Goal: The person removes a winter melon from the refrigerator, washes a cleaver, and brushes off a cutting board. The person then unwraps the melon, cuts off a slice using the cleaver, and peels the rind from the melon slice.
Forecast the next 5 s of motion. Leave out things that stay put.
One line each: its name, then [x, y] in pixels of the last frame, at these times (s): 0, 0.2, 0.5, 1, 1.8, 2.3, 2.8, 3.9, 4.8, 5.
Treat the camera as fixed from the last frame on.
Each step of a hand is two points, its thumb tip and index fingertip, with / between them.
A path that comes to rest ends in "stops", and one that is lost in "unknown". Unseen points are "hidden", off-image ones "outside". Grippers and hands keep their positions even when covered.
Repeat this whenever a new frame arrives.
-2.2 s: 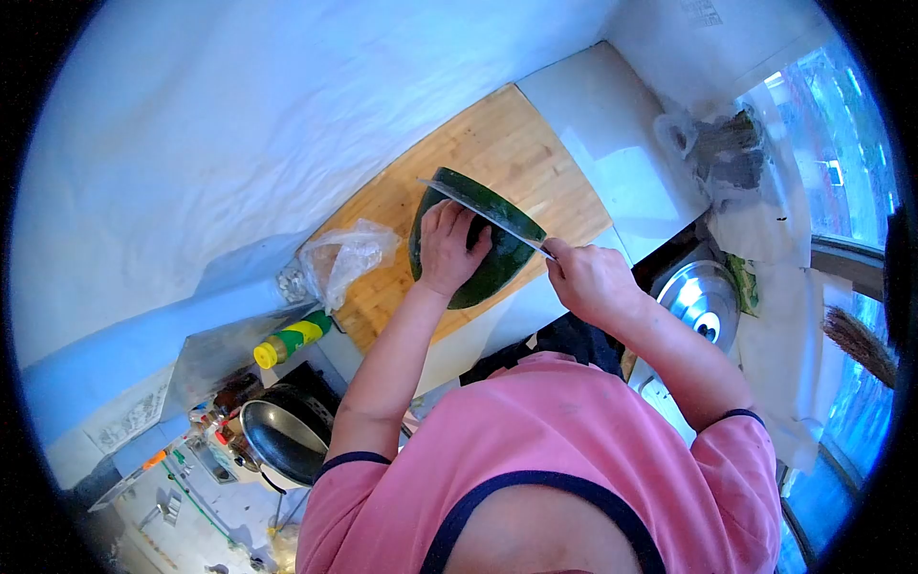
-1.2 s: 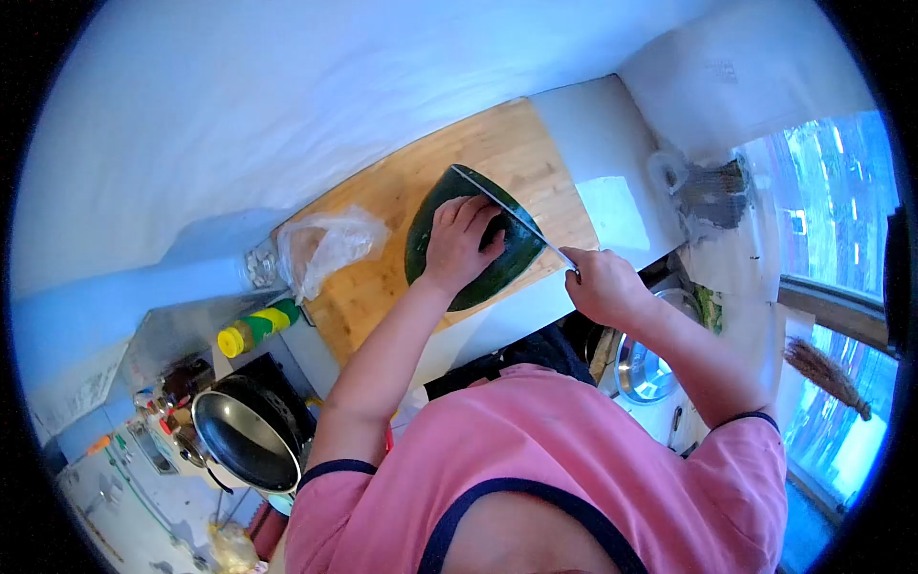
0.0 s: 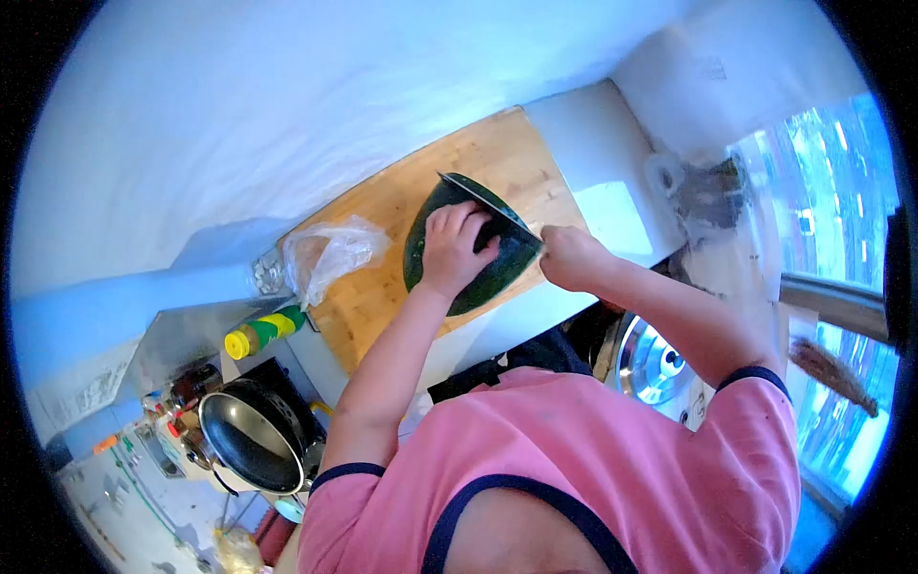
large green winter melon: [470, 247] [476, 245] [489, 250] [498, 248] [487, 249] [493, 243] [503, 233] [492, 233] [476, 245] [451, 239]
steel cleaver with wooden handle: [491, 208] [487, 208] [507, 222] [542, 237] [526, 232] [509, 236] [534, 268] [484, 243] [494, 239] [480, 235]
left hand: [492, 239]/[486, 216] [494, 239]/[490, 216] [493, 240]/[491, 217] [492, 240]/[497, 223] [495, 240]/[501, 222] [493, 240]/[499, 221] [489, 242]/[495, 223] [482, 229]/[452, 188] [485, 234]/[446, 183] [449, 209]/[420, 173]
right hand: [547, 256]/[549, 248] [542, 257]/[542, 249] [558, 271]/[559, 262] [602, 299]/[602, 287] [587, 296]/[581, 287] [563, 287]/[558, 279] [578, 308]/[574, 294] [538, 278]/[535, 264] [535, 293]/[535, 285] [518, 279]/[521, 271]

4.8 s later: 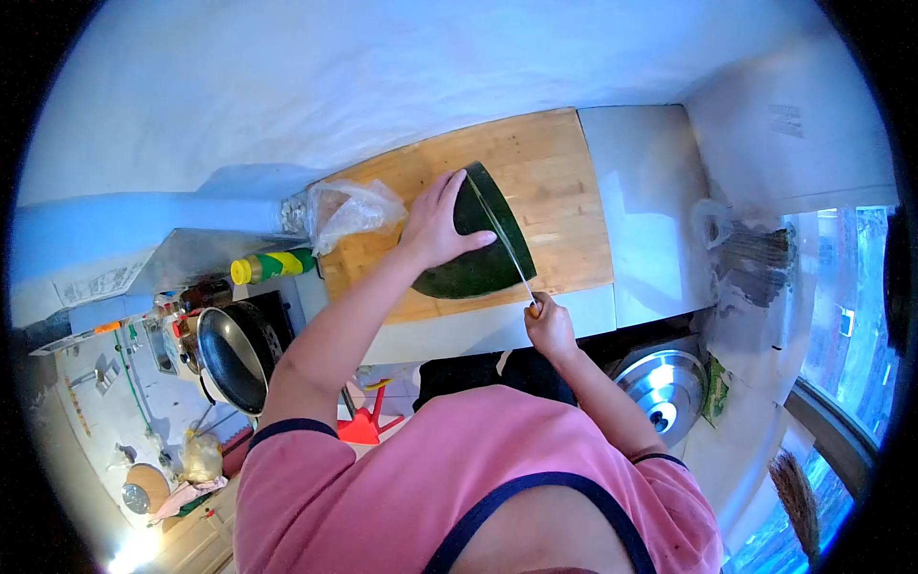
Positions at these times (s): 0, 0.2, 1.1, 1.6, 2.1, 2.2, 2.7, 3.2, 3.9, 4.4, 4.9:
large green winter melon: [470, 241] [451, 228] [446, 253] [427, 254] [425, 250] [425, 251] [431, 248] [429, 233] [421, 222] [410, 205] [387, 195]
steel cleaver with wooden handle: [503, 240] [488, 232] [469, 289] [438, 276] [461, 270] [463, 264] [469, 250] [468, 243] [470, 241] [456, 244] [461, 247]
left hand: [483, 233]/[457, 171] [454, 198]/[439, 155] [419, 194]/[436, 211] [456, 288]/[397, 223] [447, 255]/[380, 197] [448, 253]/[386, 192] [444, 246]/[403, 185] [417, 204]/[401, 160] [391, 182]/[388, 153] [389, 168]/[375, 149] [364, 148]/[370, 134]
right hand: [528, 306]/[531, 298] [513, 287]/[520, 280] [471, 337]/[490, 307] [457, 330]/[471, 323] [509, 339]/[508, 328] [512, 331]/[510, 322] [510, 306]/[501, 297] [496, 280]/[492, 269] [495, 268]/[493, 257] [454, 280]/[457, 258] [465, 296]/[477, 259]

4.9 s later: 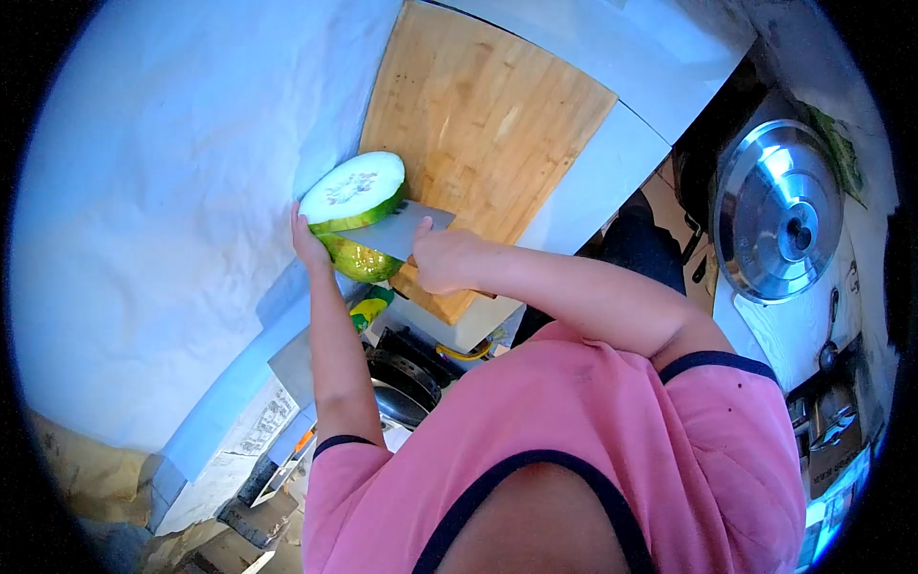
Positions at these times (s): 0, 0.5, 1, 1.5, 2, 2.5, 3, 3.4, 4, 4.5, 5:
large green winter melon: [356, 220] [371, 215] [391, 235] [388, 231] [399, 233] [391, 240] [380, 236] [374, 237] [363, 244] stops
steel cleaver with wooden handle: [394, 230] [402, 217] [424, 222] [439, 216] [453, 194] [446, 207] [511, 165] [521, 142] [532, 147] [588, 125] [565, 110]
round winter melon slice: hidden hidden [365, 185] [395, 164] [426, 112] [426, 112] [426, 112] [426, 112] [426, 112] [424, 108] [422, 132]
left hand: [301, 217]/[300, 201] [297, 210]/[296, 196] [320, 241]/[302, 226] [371, 266]/[325, 252] [382, 288]/[328, 285] [357, 295]/[322, 298] [324, 269]/[302, 273] [328, 279]/[305, 291] [363, 275]/[329, 284] [486, 144]/[442, 116] [442, 186]/[418, 154]
right hand: [432, 268]/[430, 218] [442, 229]/[434, 205] [489, 254]/[476, 234] [515, 276]/[494, 231] [515, 255]/[493, 211] [508, 255]/[490, 214] [566, 248]/[557, 195] [580, 234]/[573, 179] [593, 233]/[584, 178] [628, 214]/[629, 177] [629, 207]/[626, 163]

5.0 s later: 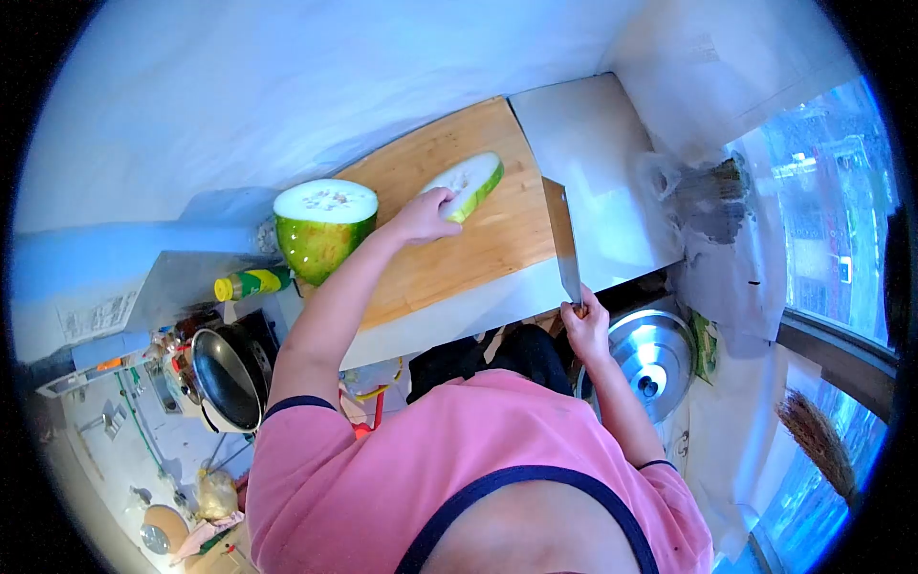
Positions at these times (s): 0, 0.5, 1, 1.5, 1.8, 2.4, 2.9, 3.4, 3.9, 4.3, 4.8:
steel cleaver with wooden handle: [561, 238] [531, 244] [520, 270] [493, 240] [495, 238] [483, 232] [494, 242] [481, 234] [473, 232] [456, 229] [456, 221]
round winter melon slice: [463, 188] [446, 270] [460, 270] [460, 265] [461, 264] [459, 262] [458, 265] [455, 262] [451, 260] stops
left hand: [454, 228]/[450, 198] [415, 255]/[427, 260] [453, 228]/[449, 219] [485, 261]/[487, 248] [486, 262]/[486, 250] [486, 263]/[488, 241] [480, 263]/[479, 246] [481, 262]/[471, 246] [477, 260]/[467, 239] [466, 260]/[457, 238] [436, 248]/[429, 222]
right hand: [564, 307]/[573, 284] [527, 316]/[527, 310] [530, 329]/[533, 316] [534, 280]/[535, 268] [540, 276]/[537, 261] [530, 263]/[525, 257] [546, 272]/[541, 266] [540, 246]/[536, 243] [528, 242]/[525, 240] [509, 243]/[511, 243] [510, 241]/[514, 238]

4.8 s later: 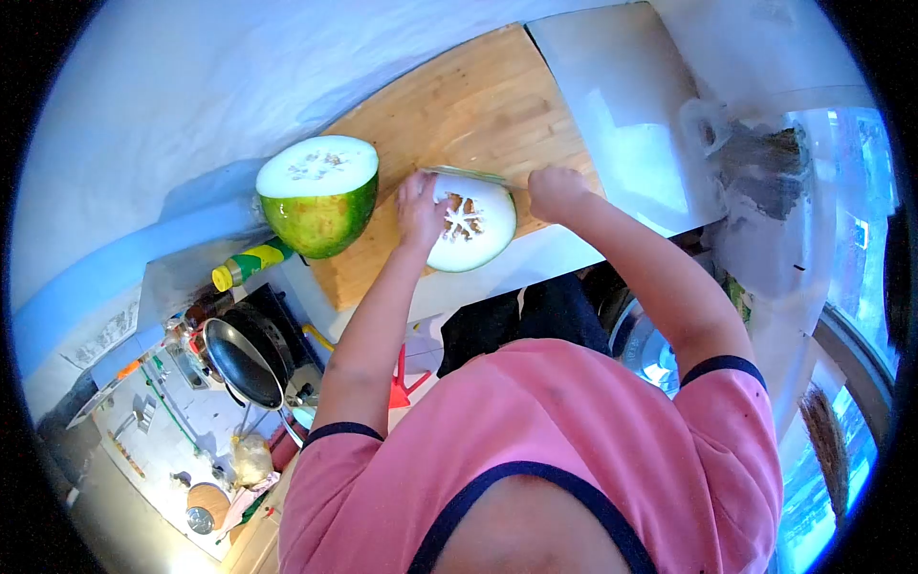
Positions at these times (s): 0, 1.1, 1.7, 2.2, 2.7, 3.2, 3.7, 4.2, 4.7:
steel cleaver with wooden handle: [473, 177] [473, 177] [516, 164] [497, 213] [494, 212] [487, 180] [510, 208] [486, 209] [486, 201]
round winter melon slice: [462, 220] [457, 224] [458, 229] [449, 232] stops
left hand: [450, 205]/[440, 176] [438, 205]/[424, 176] [430, 214]/[405, 187] [451, 231]/[436, 208] [475, 223]/[476, 206] [462, 217]/[471, 187] [441, 215]/[439, 182] [465, 225]/[464, 207] [464, 222]/[466, 197]
right hand: [539, 199]/[543, 194] [532, 191]/[538, 185] [547, 214]/[554, 213] [542, 263]/[546, 252] [545, 260]/[545, 246] [528, 225]/[528, 219] [537, 250]/[540, 240] [540, 251]/[540, 245] [541, 238]/[537, 233]

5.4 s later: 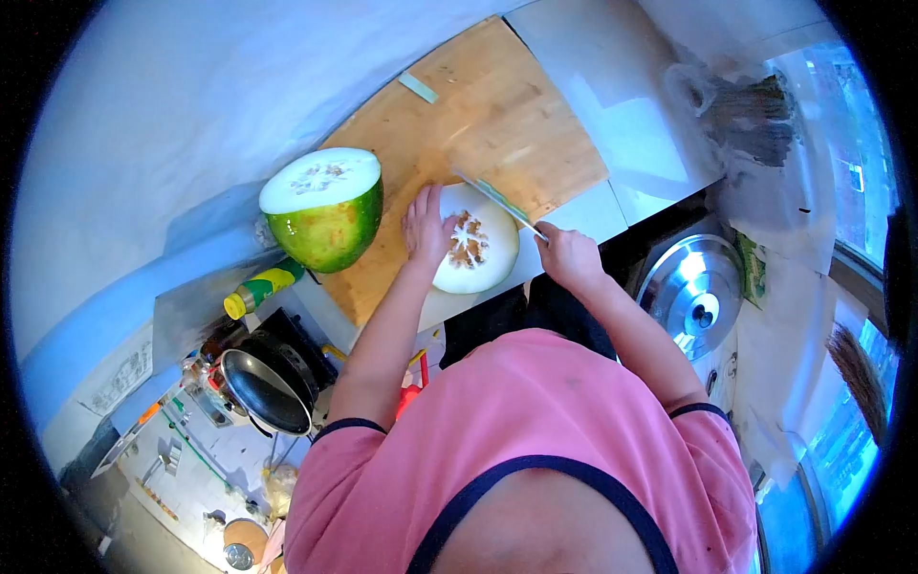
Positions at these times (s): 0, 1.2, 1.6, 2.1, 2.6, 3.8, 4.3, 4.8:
steel cleaver with wooden handle: [496, 201] [489, 177] [493, 206] [487, 207] [475, 197] [489, 206] [504, 191] [496, 233]
left hand: [455, 219]/[444, 187] [468, 216]/[464, 183] [459, 225]/[443, 201] [475, 229]/[470, 216] [476, 227]/[468, 201] [473, 233]/[477, 207] [463, 228]/[463, 197] [476, 242]/[480, 226]
right hand: [541, 239]/[545, 234] [529, 214]/[534, 211] [545, 238]/[547, 232] [554, 232]/[550, 224] [533, 217]/[533, 215] [549, 240]/[548, 236] [540, 235]/[546, 232] [551, 268]/[552, 263]

